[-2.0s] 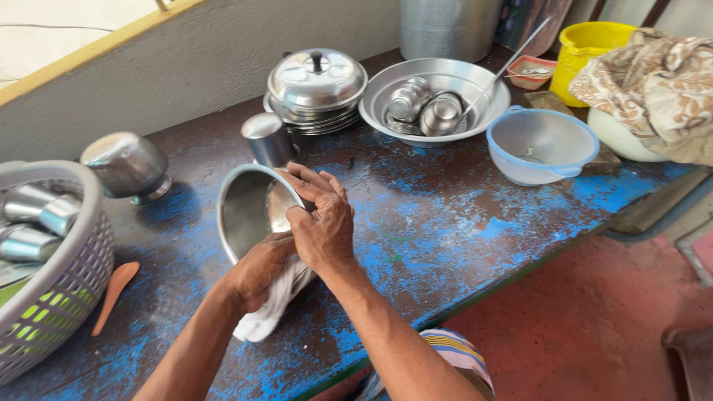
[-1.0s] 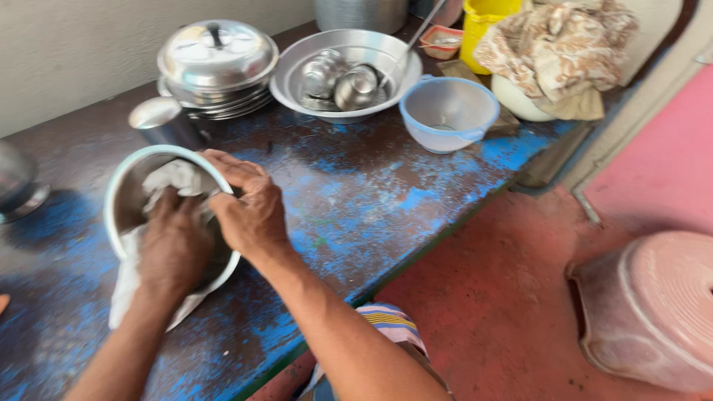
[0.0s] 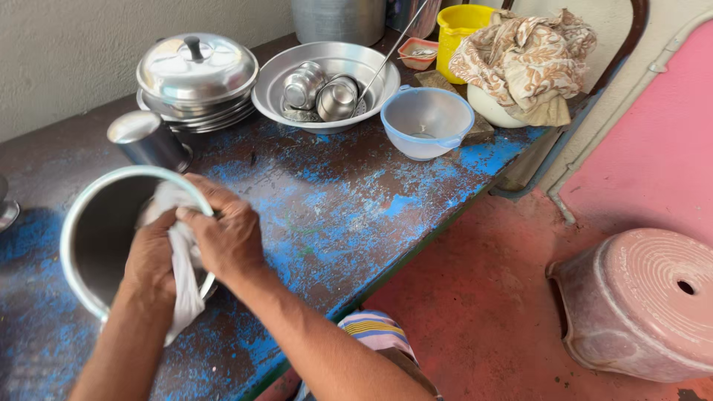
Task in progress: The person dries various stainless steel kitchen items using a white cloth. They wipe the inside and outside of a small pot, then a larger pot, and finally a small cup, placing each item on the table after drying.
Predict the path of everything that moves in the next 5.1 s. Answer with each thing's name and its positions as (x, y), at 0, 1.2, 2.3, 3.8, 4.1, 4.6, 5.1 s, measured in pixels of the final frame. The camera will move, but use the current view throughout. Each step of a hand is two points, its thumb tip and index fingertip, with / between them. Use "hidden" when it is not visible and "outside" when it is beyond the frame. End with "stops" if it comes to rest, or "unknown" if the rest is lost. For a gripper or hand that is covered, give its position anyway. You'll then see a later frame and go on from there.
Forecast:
stainless steel pot: (136, 239) (116, 244) (100, 246) (58, 245) (58, 245) (134, 236) (89, 261)
white cloth: (178, 262) (179, 293) (157, 336) (158, 239) (204, 222) (238, 224) (81, 248)
left hand: (194, 217)/(201, 216) (185, 230)/(194, 226) (161, 275)/(167, 281) (117, 150)/(167, 155) (151, 158)/(175, 157) (176, 219)/(175, 239) (59, 250)/(95, 242)
right hand: (183, 214)/(182, 182) (166, 214)/(169, 188) (153, 215)/(159, 189) (202, 163)/(181, 148) (219, 153)/(220, 147) (252, 166)/(241, 164) (54, 246)/(70, 212)

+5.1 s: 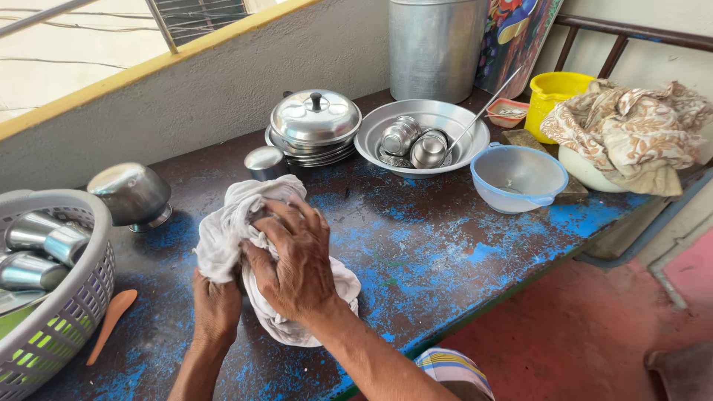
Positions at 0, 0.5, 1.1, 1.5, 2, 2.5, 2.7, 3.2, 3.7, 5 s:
stainless steel pot: (247, 262) (211, 255) (220, 275) (202, 256) (181, 234) (205, 258) (235, 247) (242, 229) (210, 240) (207, 288)
white cloth: (256, 251) (252, 264) (232, 269) (212, 251) (221, 273) (238, 273) (208, 250) (212, 251) (242, 279) (204, 263)
left hand: (227, 250)/(245, 249) (212, 238)/(248, 241) (205, 234)/(243, 237) (198, 251)/(231, 248) (187, 248)/(229, 261) (197, 250)/(237, 274) (190, 259)/(218, 243) (190, 268)/(220, 253) (194, 253)/(225, 291) (188, 264)/(221, 282)
right hand: (244, 246)/(255, 224) (217, 197)/(224, 184) (210, 251)/(216, 221) (192, 258)/(192, 238) (174, 182)/(178, 170) (183, 174)/(192, 175) (201, 286)/(203, 255) (196, 262)/(199, 235) (245, 229)/(245, 218) (200, 254)/(191, 220)

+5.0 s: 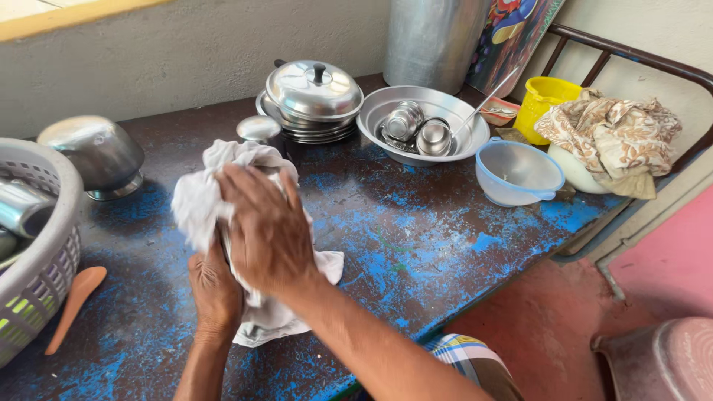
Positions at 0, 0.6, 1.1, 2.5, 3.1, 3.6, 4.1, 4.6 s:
stainless steel pot: (236, 256) (267, 221) hidden (222, 214) (234, 224) (211, 246) (204, 233) (213, 259)
white cloth: (239, 228) (244, 231) (259, 232) (267, 245) (279, 249) (246, 247) (250, 245) (252, 256)
left hand: (207, 229)/(239, 251) (216, 235)/(227, 213) (204, 237)/(232, 224) (202, 243)/(233, 282) (203, 242)/(233, 278) (196, 243)/(234, 259) (190, 244)/(232, 262) (195, 257)/(232, 263)
right hand: (237, 218)/(226, 179) (231, 243)/(228, 207) (221, 211)/(226, 193) (258, 157)/(259, 153) (271, 161)/(271, 163) (214, 166)/(222, 167) (216, 157)/(224, 168) (204, 161)/(221, 173)

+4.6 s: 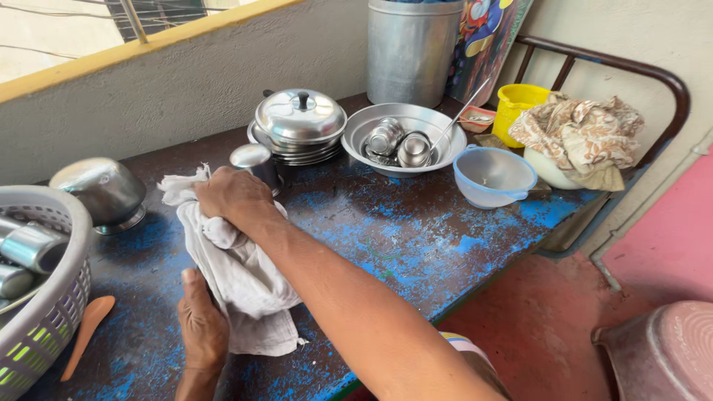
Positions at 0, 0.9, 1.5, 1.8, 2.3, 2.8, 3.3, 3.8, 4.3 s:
stainless steel pot: (207, 273) (203, 261) (209, 248) (244, 226) (254, 218) (212, 238) (220, 234) (215, 240) (199, 253)
white cloth: (243, 267) (247, 269) (252, 268) (225, 242) (234, 251) (248, 275) (260, 256) (258, 265) (247, 271)
left hand: (190, 272)/(226, 276) (172, 253)/(209, 240) (190, 258)/(226, 295) (186, 259)/(218, 254) (190, 268)/(225, 270) (187, 253)/(219, 285) (187, 245)/(223, 286) (190, 254)/(224, 277) (191, 267)/(225, 282)
right hand: (193, 182)/(210, 193) (180, 163)/(218, 177) (199, 170)/(226, 201) (177, 269)/(197, 224) (188, 247)/(207, 218) (235, 195)/(247, 209) (262, 173)/(258, 184) (238, 164)/(248, 187) (173, 185)/(201, 193)

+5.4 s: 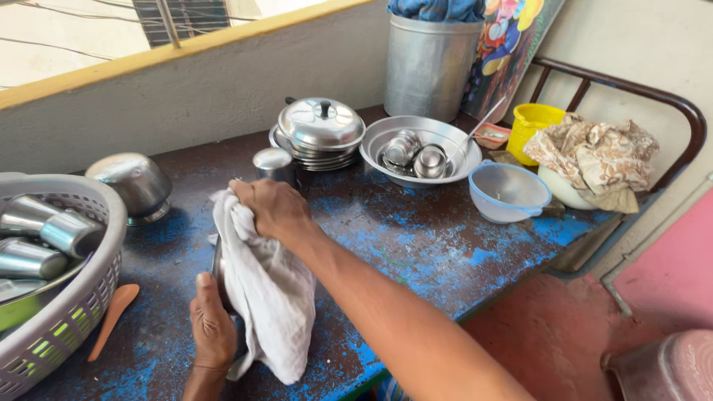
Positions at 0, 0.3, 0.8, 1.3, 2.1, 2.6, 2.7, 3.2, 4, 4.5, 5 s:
stainless steel pot: (221, 273) (222, 282) (254, 255) (286, 229) (263, 249) (272, 255) (269, 255) (257, 251) (240, 235) (254, 235) (259, 237)
white cloth: (267, 284) (266, 290) (261, 298) (250, 262) (271, 270) (276, 271) (267, 269) (263, 272) (279, 270) (288, 260) (294, 269)
left hand: (205, 276)/(242, 280) (207, 261)/(235, 275) (203, 236)/(238, 260) (201, 251)/(237, 262) (220, 238)/(253, 273) (231, 255)/(254, 286) (227, 259)/(257, 271) (216, 253)/(255, 264) (232, 247)/(255, 291) (238, 247)/(261, 285) (229, 247)/(262, 271)
right hand: (236, 195)/(228, 180) (222, 197)/(235, 199) (215, 235)/(223, 211) (209, 267)/(226, 229) (234, 182)/(250, 198) (249, 187)/(261, 203) (230, 177)/(250, 191) (224, 187)/(242, 201) (260, 177)/(261, 179) (294, 184)/(284, 191) (296, 192)/(289, 207)

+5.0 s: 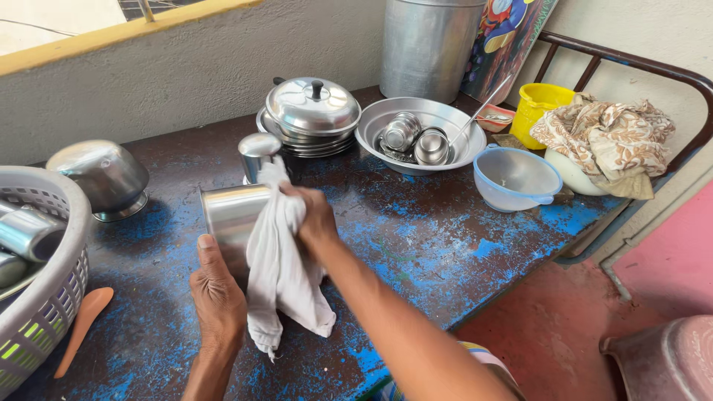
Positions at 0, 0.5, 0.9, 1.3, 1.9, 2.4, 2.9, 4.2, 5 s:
stainless steel pot: (239, 228) (213, 224) (217, 218) (221, 213) (226, 205) (273, 219) hidden hidden (205, 219)
white cloth: (281, 262) (271, 234) (251, 230) (251, 236) (248, 239) (252, 243) (260, 259) (232, 242) (243, 260)
left hand: (204, 241)/(244, 266) (200, 247)/(241, 269) (201, 265)/(236, 252) (198, 268)/(239, 260) (195, 273)/(228, 255) (200, 266)/(220, 247) (206, 262)/(238, 256) (172, 244)/(216, 275) (184, 241)/(212, 291)
right hand: (280, 177)/(273, 194) (233, 211)/(238, 206) (230, 260)/(229, 234) (215, 230)/(221, 204) (221, 262)/(222, 231) (207, 253)/(208, 220) (222, 170)/(233, 186) (201, 282)/(208, 242) (216, 170)/(227, 191)

